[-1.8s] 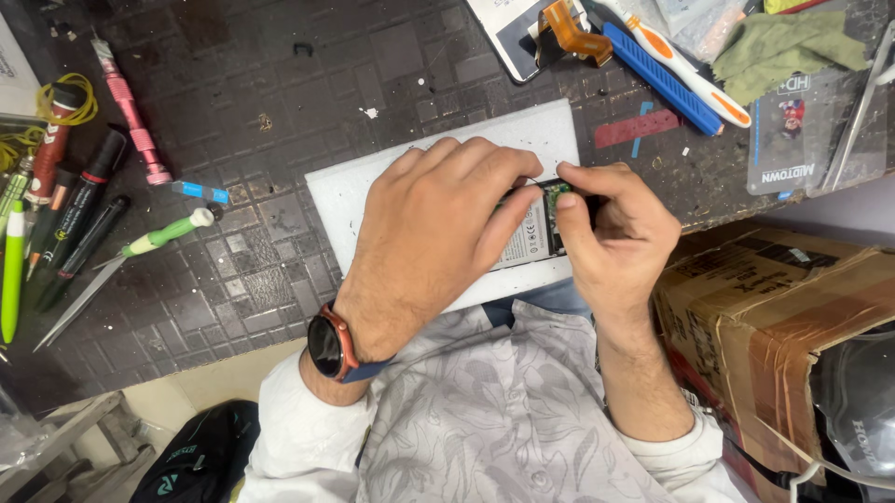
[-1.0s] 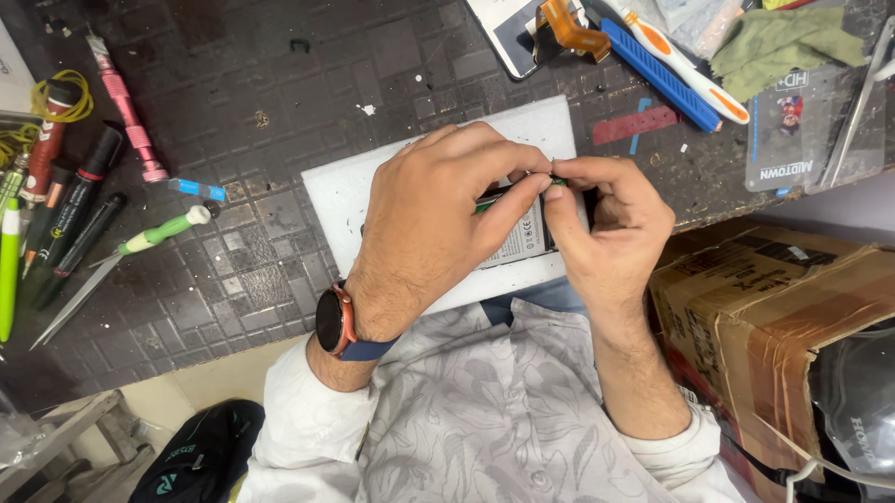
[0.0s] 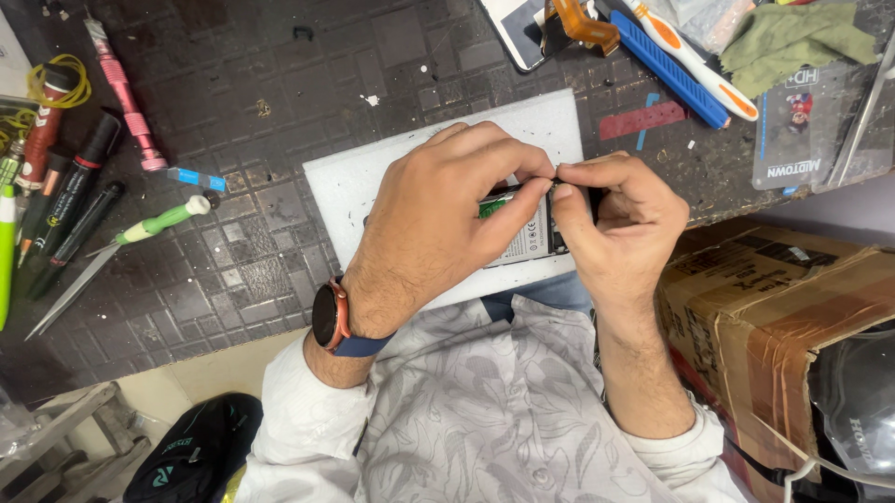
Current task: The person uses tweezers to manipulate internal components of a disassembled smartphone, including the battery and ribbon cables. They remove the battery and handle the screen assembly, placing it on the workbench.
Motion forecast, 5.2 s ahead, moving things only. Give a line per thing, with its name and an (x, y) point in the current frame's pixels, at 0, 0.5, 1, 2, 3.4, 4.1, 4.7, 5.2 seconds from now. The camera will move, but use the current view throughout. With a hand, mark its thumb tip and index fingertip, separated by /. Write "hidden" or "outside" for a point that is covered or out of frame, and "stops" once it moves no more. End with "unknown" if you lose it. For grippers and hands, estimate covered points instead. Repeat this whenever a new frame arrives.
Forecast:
opened smartphone: (510, 242) (527, 230) (534, 240) (581, 248) (722, 215) (690, 284) (699, 281) (683, 280)
left hand: (542, 185)/(540, 174) (565, 172)/(563, 154) (572, 184)/(572, 166) (637, 182)/(627, 170) (741, 179)/(751, 160) (720, 256)/(742, 234) (713, 276)/(726, 236) (695, 273)/(704, 240)
right hand: (561, 185)/(567, 170) (575, 170)/(588, 157) (584, 175)/(594, 162) (629, 179)/(645, 164) (775, 163)/(791, 147) (730, 231)/(779, 223) (738, 237)/(742, 214) (718, 237)/(716, 225)

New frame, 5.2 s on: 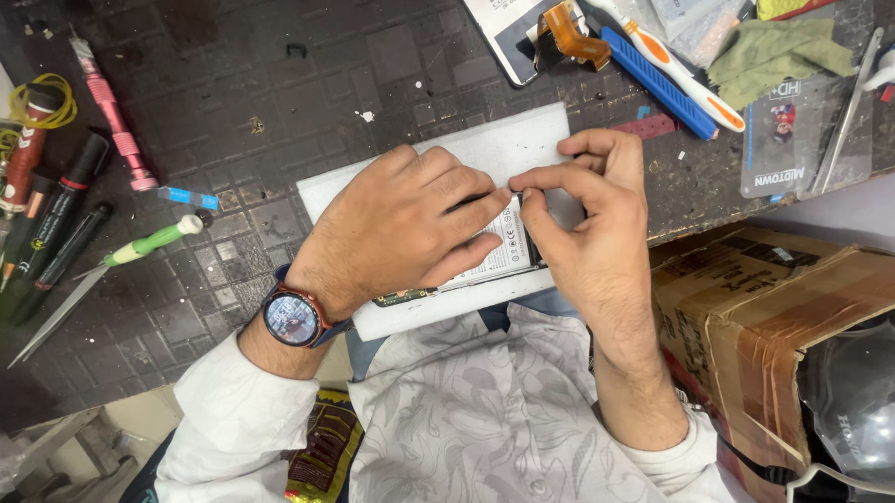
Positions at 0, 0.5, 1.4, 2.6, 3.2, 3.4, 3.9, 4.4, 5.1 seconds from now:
metal tweezers: (846, 115) (846, 115) hidden (637, 161) (633, 159) (634, 156) (630, 155) (630, 166) (629, 184)
right hand: (527, 197)/(519, 180) (708, 154)/(729, 138) (888, 215)/(884, 202) (572, 170)/(589, 163) (577, 164)/(591, 160) (575, 163)/(590, 159) (572, 164)/(588, 160) (565, 173)/(587, 166) (561, 184)/(602, 171)

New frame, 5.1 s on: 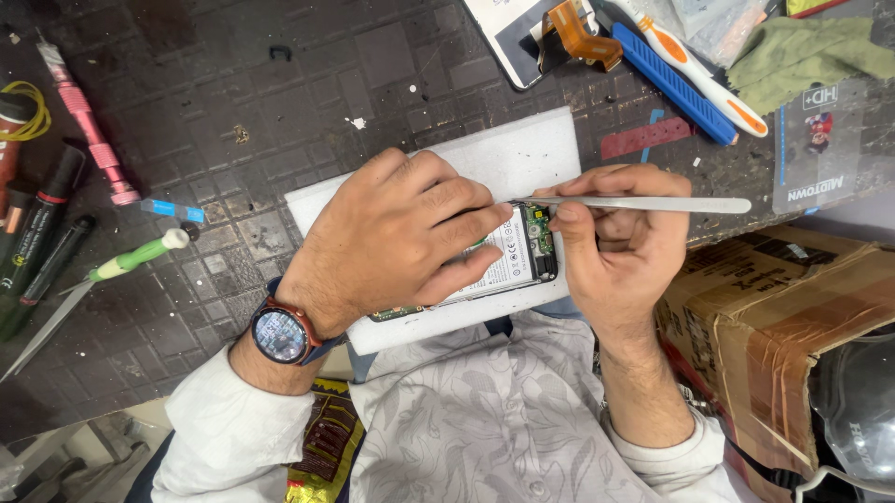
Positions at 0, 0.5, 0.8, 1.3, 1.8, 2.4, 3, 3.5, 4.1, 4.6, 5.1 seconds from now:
metal tweezers: (636, 203) (636, 198) (630, 198) (622, 205) (605, 197) (583, 193) (551, 200) (528, 202) (503, 198) stops
opened smartphone: (484, 265) (484, 265) (484, 264) (481, 266) (461, 263) (450, 259) (446, 255) (441, 254) (430, 252) stops
left hand: (498, 254)/(495, 216) (496, 253)/(496, 216) (498, 251)/(496, 214) (493, 252)/(483, 220) (479, 233)/(472, 216) (459, 221)/(455, 211) (417, 219)/(411, 213) (404, 223)/(401, 211) (387, 224)/(386, 210) (372, 225)/(379, 214) (371, 231)/(378, 219)
right hand: (565, 200)/(608, 186) (568, 200)/(612, 189) (561, 196)/(605, 187) (554, 200)/(594, 188) (538, 198)/(575, 189) (521, 199)/(556, 185) (494, 200)/(529, 190) (475, 204)/(508, 188) (447, 205)/(478, 188) stops

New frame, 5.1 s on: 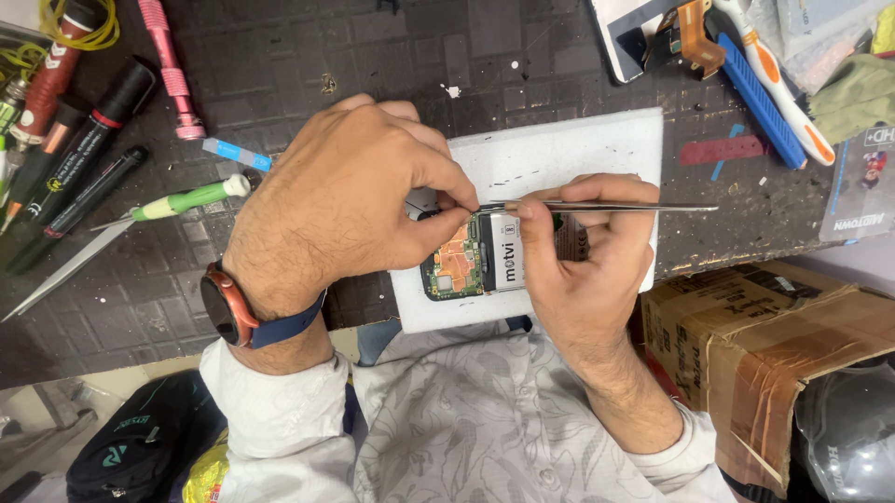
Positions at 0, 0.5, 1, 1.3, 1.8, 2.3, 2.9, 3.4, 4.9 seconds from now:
metal tweezers: (598, 207) (582, 206) (573, 195) (575, 196) (577, 196) (574, 198) (576, 197) (577, 197) (595, 197)
left hand: (452, 218)/(462, 206) (445, 212)/(451, 203) (458, 213)/(439, 211) (464, 228)/(452, 215) (460, 241)/(450, 223) (447, 236)/(457, 216) (453, 238)/(453, 217) (436, 243)/(432, 219) (407, 219)/(411, 213)
right hand: (531, 204)/(573, 189) (513, 202)/(561, 189) (512, 194)/(558, 183) (510, 195)/(558, 181) (509, 194)/(557, 183) (506, 196)/(553, 185) (506, 194)/(554, 181) (506, 195)/(557, 181) (516, 196)/(564, 184)

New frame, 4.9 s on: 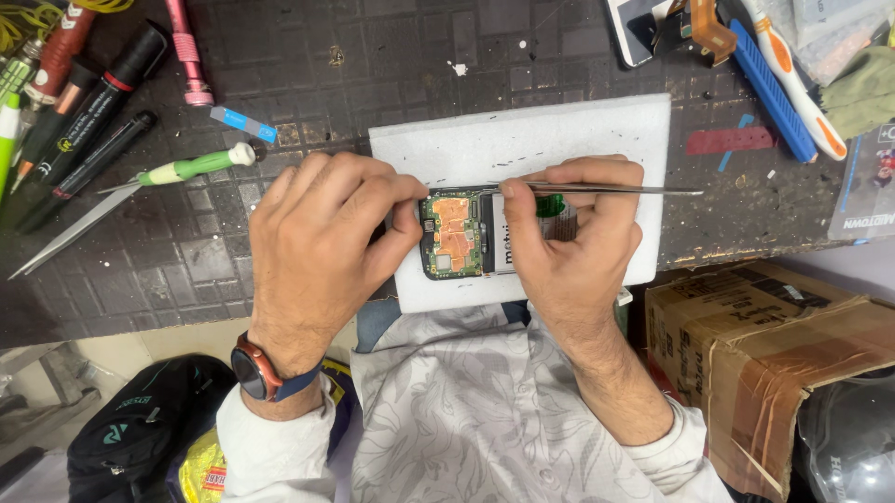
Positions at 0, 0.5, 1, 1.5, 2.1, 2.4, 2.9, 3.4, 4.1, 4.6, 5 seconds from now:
metal tweezers: (590, 187) (595, 186) (595, 192) (561, 183) (546, 193) (540, 199) (549, 195) (555, 193) stops
left hand: (407, 200)/(411, 194) (421, 233)/(430, 211) (416, 227)/(437, 202) (419, 230)/(433, 208) (411, 220)/(428, 204) (412, 222)/(426, 203) (404, 213)/(400, 189) (408, 222)/(410, 201) (416, 229)/(404, 196) (408, 220)/(398, 197) (416, 205)/(395, 195)
right hand: (514, 184)/(561, 173) (514, 184)/(564, 173) (514, 185)/(562, 175) (492, 188)/(530, 168) (479, 193)/(520, 179) (472, 195)/(507, 185) (475, 192)/(519, 178) stops

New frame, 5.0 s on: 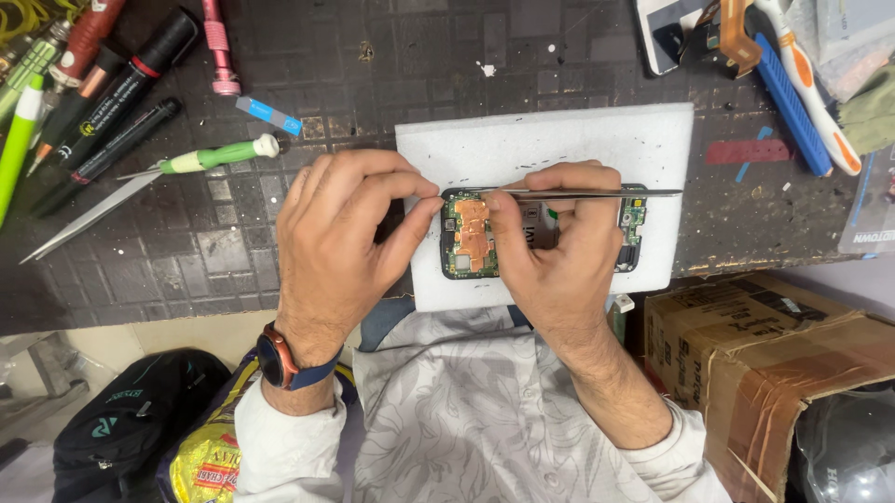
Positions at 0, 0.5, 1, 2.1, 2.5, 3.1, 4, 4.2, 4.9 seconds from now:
metal tweezers: (576, 193) (625, 193) (644, 191) (797, 129) (712, 154) (700, 170) stops
opened smartphone: (540, 231) (540, 231) (540, 231) (540, 231) (540, 231) (585, 237) (509, 236) stops
left hand: (436, 202)/(417, 191) (439, 214)/(431, 196) (436, 216)/(430, 202) (436, 225)/(421, 213) (437, 233)/(437, 219) (441, 231)/(430, 222) (433, 234)/(424, 215) (433, 226)/(422, 215) (430, 235)/(420, 225)
right hand: (499, 193)/(541, 178) (540, 190)/(580, 181) (564, 186)/(598, 182) (757, 169)/(758, 148) (733, 191)/(774, 169) (446, 232)/(453, 218) (461, 215)/(461, 208) (462, 215)/(462, 212) (456, 232)/(463, 226)

